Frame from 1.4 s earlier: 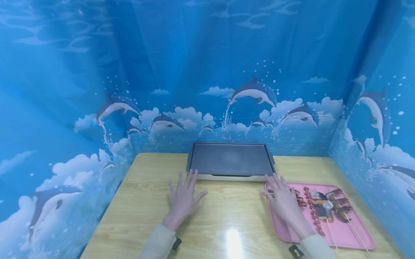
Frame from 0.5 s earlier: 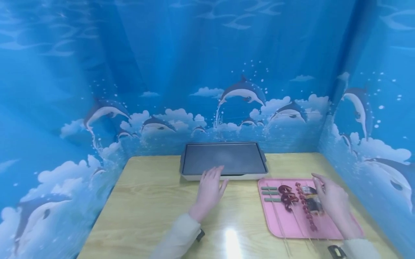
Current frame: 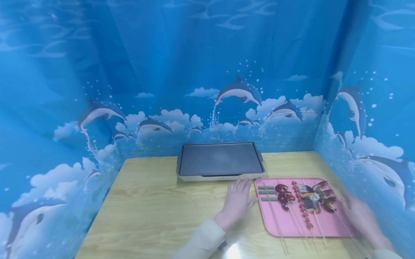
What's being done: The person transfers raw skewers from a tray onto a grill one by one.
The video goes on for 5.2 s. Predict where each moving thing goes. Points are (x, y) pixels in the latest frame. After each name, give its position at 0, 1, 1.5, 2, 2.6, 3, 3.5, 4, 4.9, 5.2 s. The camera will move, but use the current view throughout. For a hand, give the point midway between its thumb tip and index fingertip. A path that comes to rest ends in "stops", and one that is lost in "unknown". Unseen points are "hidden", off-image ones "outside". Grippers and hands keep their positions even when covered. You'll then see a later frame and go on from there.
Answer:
pink plastic tray: (303, 206) (302, 207) (294, 208) (286, 208) (279, 208) (276, 208) (270, 209) (264, 209) (253, 209) (250, 209)
left hand: (254, 189) (264, 208) (256, 210) (248, 210) (241, 211) unknown
right hand: (339, 192) (339, 205) (332, 206) (323, 207) (318, 209) (315, 210) (308, 213) (300, 213) (289, 212) (286, 213)

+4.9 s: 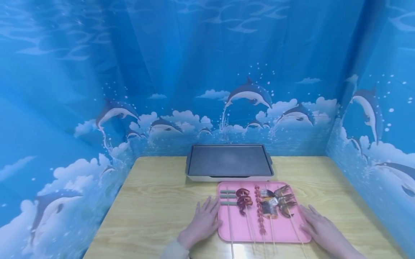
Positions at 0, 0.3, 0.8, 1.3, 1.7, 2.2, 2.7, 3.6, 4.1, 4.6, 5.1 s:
pink plastic tray: (261, 212) (257, 211) (252, 211) (244, 211) (238, 211) (233, 210) stops
green vegetable skewer: (228, 197) (228, 197) (228, 197) (228, 197) (228, 197) (228, 197) (228, 197) (202, 197) (199, 190) (199, 166) (198, 154)
left hand: (221, 211) (217, 211) (211, 210) (204, 208) (199, 208) unknown
right hand: (298, 217) (295, 217) (289, 217) (282, 217) (276, 217) (271, 216) stops

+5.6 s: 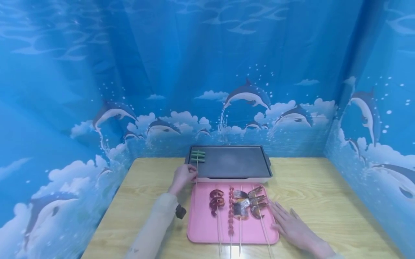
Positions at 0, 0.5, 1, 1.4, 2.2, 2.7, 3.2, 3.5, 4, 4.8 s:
dark red octopus skewer: (217, 201) (217, 201) (217, 201) (217, 201) (217, 201) (217, 199) (217, 195) (218, 196) (217, 181) (212, 154)
left hand: (196, 173) (194, 171) (201, 175) (209, 199) (222, 226) (223, 225) (222, 219) (221, 219) (220, 207) (216, 174)

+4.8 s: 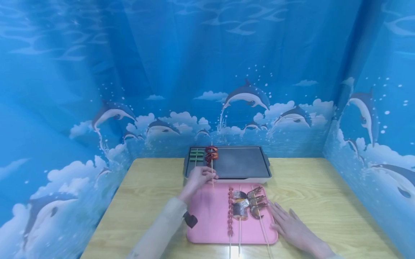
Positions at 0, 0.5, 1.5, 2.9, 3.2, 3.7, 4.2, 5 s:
thin red meat skewer: (230, 211) (230, 211) (230, 211) (230, 211) (230, 211) (229, 209) (230, 211) (232, 171)
left hand: (215, 174) (212, 175) (207, 165) (227, 232) (230, 239) (226, 237) (229, 238) (231, 201)

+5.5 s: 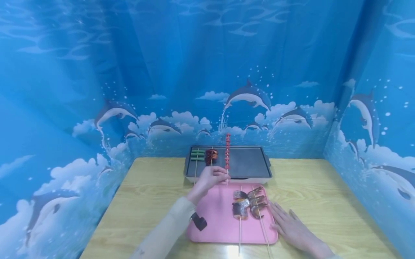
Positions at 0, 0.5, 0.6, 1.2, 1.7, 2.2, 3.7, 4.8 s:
thin red meat skewer: (228, 153) (224, 160) stops
left hand: (228, 176) (226, 178) (225, 179) (225, 181) (218, 170) (199, 169) (192, 202) (192, 202)

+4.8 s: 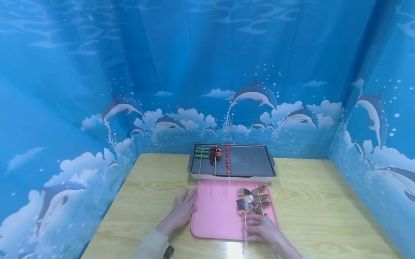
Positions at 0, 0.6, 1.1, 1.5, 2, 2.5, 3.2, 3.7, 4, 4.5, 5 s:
silver fish skewer: (244, 202) (246, 197) (245, 175) (243, 162) (239, 158) stops
right hand: (244, 224) (248, 222) (246, 199) (243, 180) (239, 172) (240, 172) (246, 169) (264, 184) (268, 204) (264, 226) (267, 228)

